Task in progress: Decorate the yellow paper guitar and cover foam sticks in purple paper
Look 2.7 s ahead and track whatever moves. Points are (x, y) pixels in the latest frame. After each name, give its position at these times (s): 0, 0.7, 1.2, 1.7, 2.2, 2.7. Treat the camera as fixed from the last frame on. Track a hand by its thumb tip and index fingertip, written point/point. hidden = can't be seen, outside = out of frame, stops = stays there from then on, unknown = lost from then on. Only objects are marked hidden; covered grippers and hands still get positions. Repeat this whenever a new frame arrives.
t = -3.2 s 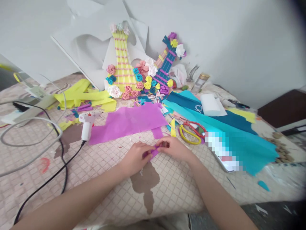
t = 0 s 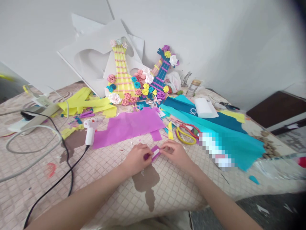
left hand: (151, 157)/(153, 158) (152, 159)/(151, 160) (149, 160)/(154, 156) (151, 161)/(153, 162) (152, 168)/(153, 164) (152, 178)/(152, 171)
right hand: (160, 150)/(160, 151) (157, 153)/(154, 152) (157, 153)/(154, 152) (157, 153)/(154, 153) (154, 144)/(151, 144) (91, 133)/(96, 135)

